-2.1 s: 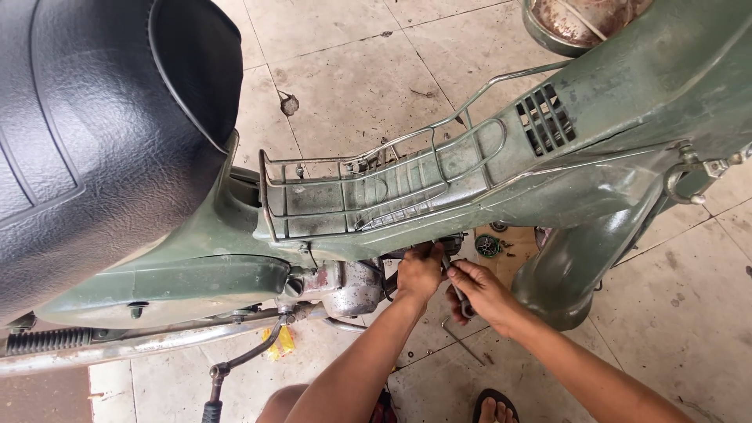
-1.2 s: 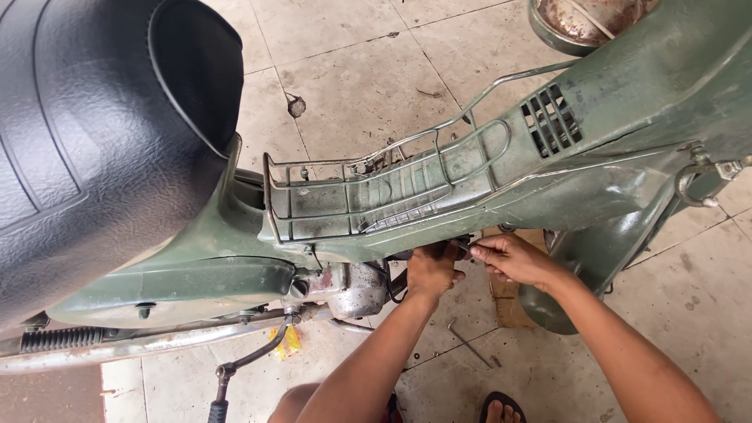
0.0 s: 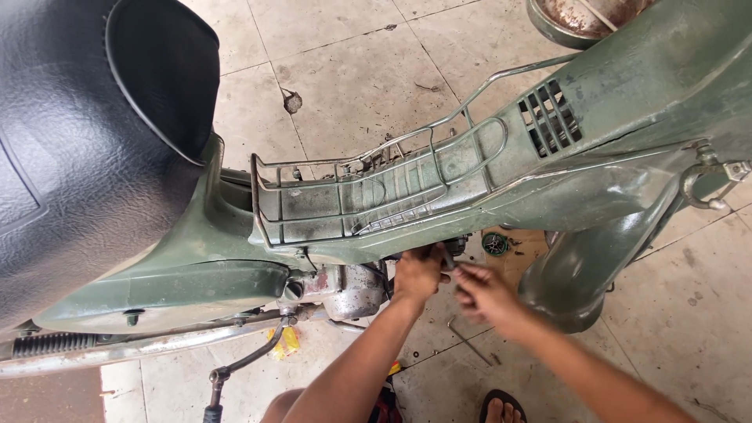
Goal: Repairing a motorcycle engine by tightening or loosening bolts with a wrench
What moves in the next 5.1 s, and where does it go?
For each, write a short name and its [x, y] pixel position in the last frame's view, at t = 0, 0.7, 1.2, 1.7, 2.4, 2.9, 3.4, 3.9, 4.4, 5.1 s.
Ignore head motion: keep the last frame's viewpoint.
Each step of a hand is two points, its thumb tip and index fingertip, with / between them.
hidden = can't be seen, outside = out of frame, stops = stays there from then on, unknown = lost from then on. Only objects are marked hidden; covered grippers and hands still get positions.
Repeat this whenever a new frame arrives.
silver combination wrench: [455, 270] [433, 292] [473, 241] [436, 291] [468, 267] [469, 238] [440, 291] [463, 279] [471, 239] [460, 244]
left hand: [446, 251]/[447, 265] [441, 246]/[434, 261] [456, 238]/[459, 244] [440, 246]/[438, 260] [452, 246]/[452, 254] [445, 245]/[444, 248] [441, 242]/[433, 255] [437, 255]/[440, 254] [450, 243]/[450, 247] [447, 248]/[445, 248]
right hand: [457, 268]/[447, 271] [430, 272]/[421, 281] [483, 237]/[476, 250] [436, 275]/[430, 282] [460, 257]/[462, 275] [481, 240]/[484, 250] [434, 268]/[430, 277] [457, 267]/[455, 282] [482, 236]/[486, 235] [469, 242]/[476, 256]

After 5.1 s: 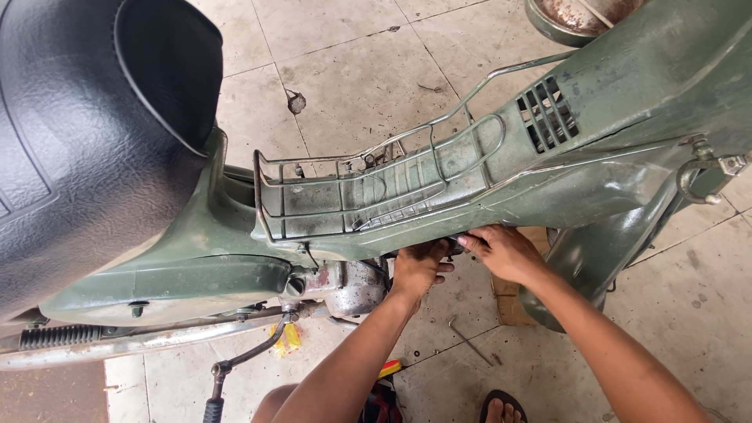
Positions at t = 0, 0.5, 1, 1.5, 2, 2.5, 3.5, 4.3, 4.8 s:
silver combination wrench: [459, 241] [422, 292] [465, 242] [458, 278] [443, 288] [464, 253] [436, 289] [463, 239] [435, 289]
left hand: [446, 244]/[444, 244] [443, 239]/[432, 250] [452, 239]/[452, 243] [437, 249]/[438, 257] [447, 243]/[444, 253] [448, 239]/[446, 242] [437, 251]/[433, 262] [443, 241]/[443, 249] [440, 248]/[436, 260]
right hand: [468, 239]/[476, 253] [434, 259]/[429, 265] [474, 236]/[471, 247] [446, 255]/[441, 269] [438, 262]/[433, 274] [471, 254]/[467, 264] [432, 260]/[427, 273] [473, 239]/[469, 247] [431, 263]/[425, 269]

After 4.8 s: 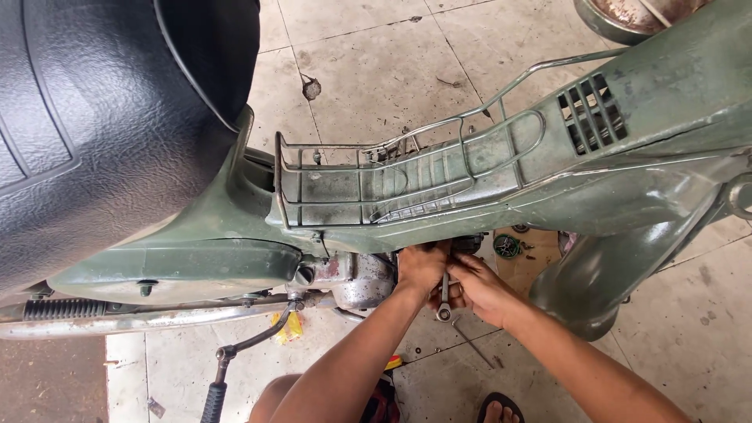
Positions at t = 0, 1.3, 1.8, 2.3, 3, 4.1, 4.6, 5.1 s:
silver combination wrench: [445, 289] [478, 247] [470, 244] [455, 290] [457, 290] [489, 242] [450, 290] [454, 288]
right hand: [444, 262]/[437, 268] [491, 249]/[488, 265] [480, 247]/[477, 249] [454, 266]/[447, 275] [453, 268]/[445, 275] [499, 243]/[493, 252] [449, 263]/[438, 273] [449, 266]/[443, 281]

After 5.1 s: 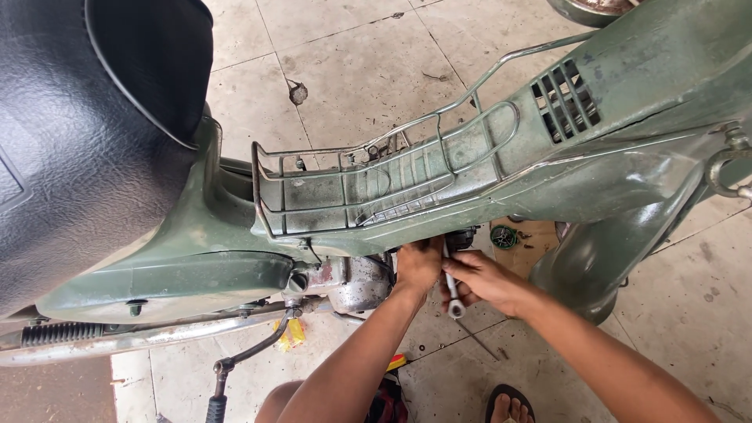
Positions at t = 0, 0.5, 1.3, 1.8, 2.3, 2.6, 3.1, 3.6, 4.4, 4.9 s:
silver combination wrench: [450, 283] [456, 284] [443, 287] [464, 285] [465, 266] [473, 259] [484, 234] [450, 285] [447, 285] [464, 277]
right hand: [444, 262]/[439, 277] [450, 260]/[444, 274] [443, 261]/[435, 268] [458, 257]/[451, 273] [457, 249]/[451, 265] [472, 258]/[464, 266] [494, 232]/[494, 237] [443, 266]/[441, 261] [444, 256]/[438, 265] [454, 252]/[450, 269]

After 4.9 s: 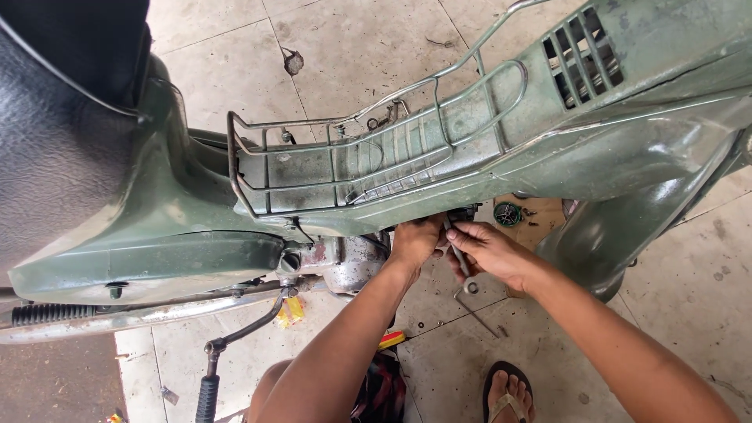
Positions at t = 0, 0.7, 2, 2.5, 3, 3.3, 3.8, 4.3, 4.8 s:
silver combination wrench: [459, 256] [477, 240] [406, 236] [402, 240] [397, 244] [424, 250] [416, 257] [467, 230] [436, 261]
left hand: [444, 211]/[443, 224] [445, 212]/[446, 218] [475, 242]/[478, 241] unknown
right hand: [450, 231]/[445, 248] [473, 233]/[467, 245] [519, 400]/[512, 387] outside [418, 357]/[427, 347] [445, 281]/[457, 282] [407, 256]/[401, 263] [472, 240]/[469, 245] [434, 265]/[430, 262]

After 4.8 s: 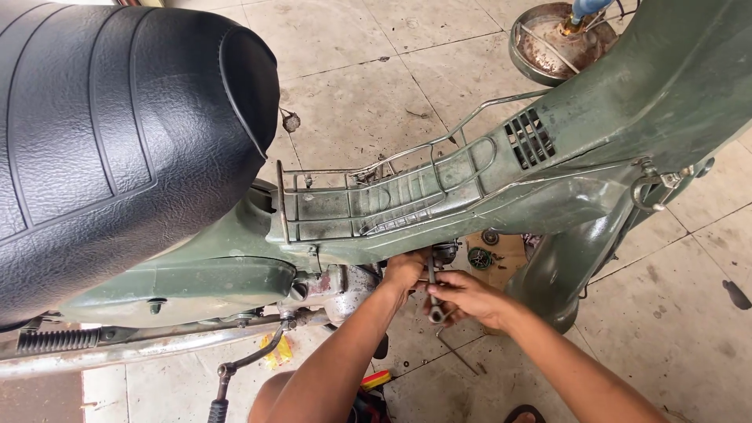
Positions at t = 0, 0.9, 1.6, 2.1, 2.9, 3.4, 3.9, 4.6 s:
silver combination wrench: [432, 288] [425, 288] [478, 249] [414, 264] [400, 280] stops
left hand: [429, 253]/[428, 257] [430, 252]/[425, 264] [444, 244]/[441, 254] [398, 276]/[387, 274] [400, 313]/[397, 318] [397, 312]/[395, 311] [404, 318]/[388, 313] [405, 315]/[388, 313]
right hand: [432, 290]/[427, 290] [424, 282]/[417, 289] [482, 252]/[482, 267] [421, 260]/[429, 248] [426, 244]/[433, 240] stops

